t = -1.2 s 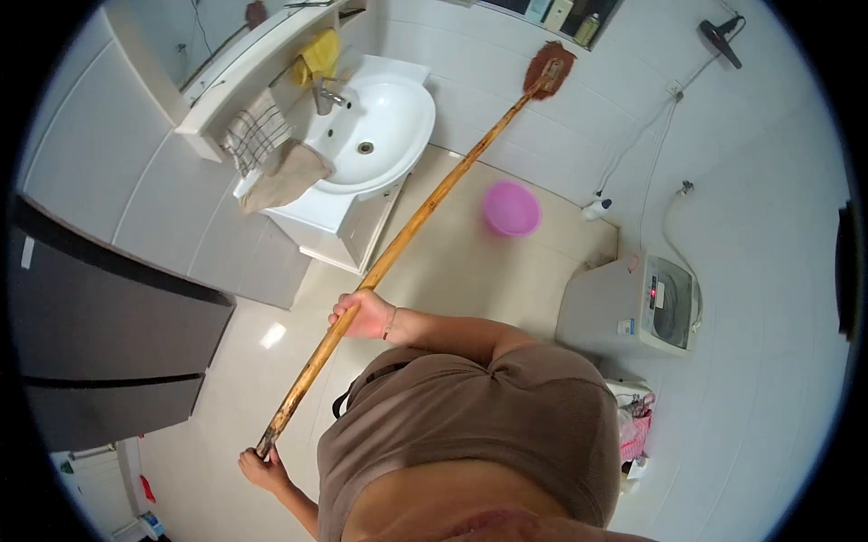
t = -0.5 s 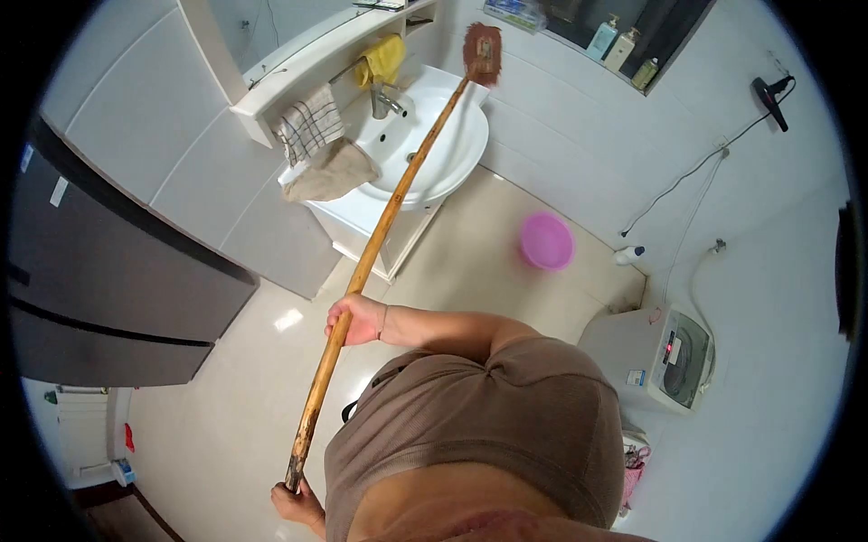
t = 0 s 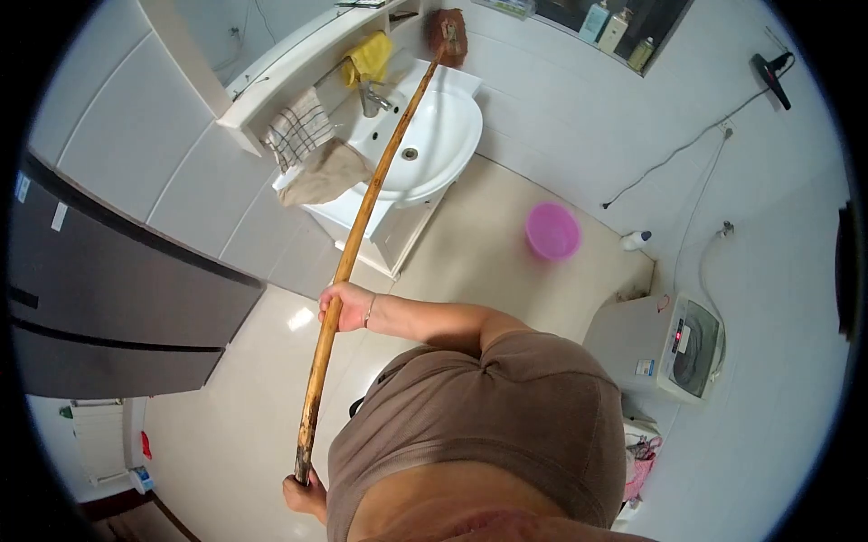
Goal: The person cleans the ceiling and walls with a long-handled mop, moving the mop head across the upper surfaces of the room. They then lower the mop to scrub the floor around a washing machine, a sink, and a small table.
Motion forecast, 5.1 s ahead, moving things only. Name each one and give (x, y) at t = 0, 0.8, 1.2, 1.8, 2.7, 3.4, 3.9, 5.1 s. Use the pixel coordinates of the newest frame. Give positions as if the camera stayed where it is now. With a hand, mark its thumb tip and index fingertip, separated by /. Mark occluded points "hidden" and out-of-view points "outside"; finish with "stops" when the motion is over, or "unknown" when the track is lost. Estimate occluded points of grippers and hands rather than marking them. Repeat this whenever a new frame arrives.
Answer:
wooden-handled mop with brown head: (361, 221) (420, 263) (489, 257) (456, 257) (427, 272) (513, 244) (487, 250) (518, 221)
left hand: (308, 466)/(297, 478) (286, 449)/(272, 456) (298, 378)/(279, 382) (278, 407)/(264, 413) (289, 441)/(275, 448) (323, 341)/(306, 339) (302, 379)/(290, 374) (360, 280)/(352, 271)
right hand: (322, 295)/(327, 297) (358, 326)/(362, 326) (435, 276)/(439, 283) (396, 291)/(404, 297) (373, 320)/(380, 323) (472, 256)/(473, 260) (449, 268)/(452, 273) (503, 224)/(503, 232)

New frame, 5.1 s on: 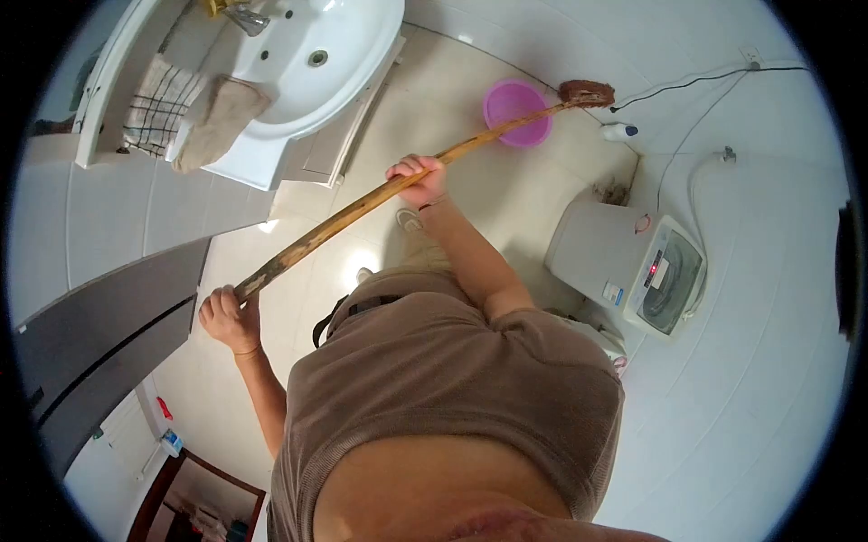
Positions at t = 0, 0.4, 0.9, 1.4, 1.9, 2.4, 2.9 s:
wooden-handled mop with brown head: (437, 160) (415, 152) (345, 194) (321, 278) (337, 277) (347, 266) (361, 216)
left hand: (245, 283)/(230, 285) (227, 292)/(212, 293) (229, 384)/(212, 397) (252, 452)/(246, 465) (298, 432)/(293, 442) (317, 424)/(315, 430) (350, 434)/(346, 436)
right hand: (423, 155)/(425, 165) (406, 149)/(406, 157) (334, 191)/(339, 198) (297, 294)/(307, 299) (303, 333)/(309, 336) (316, 326)/(320, 327) (335, 323)/(331, 327)

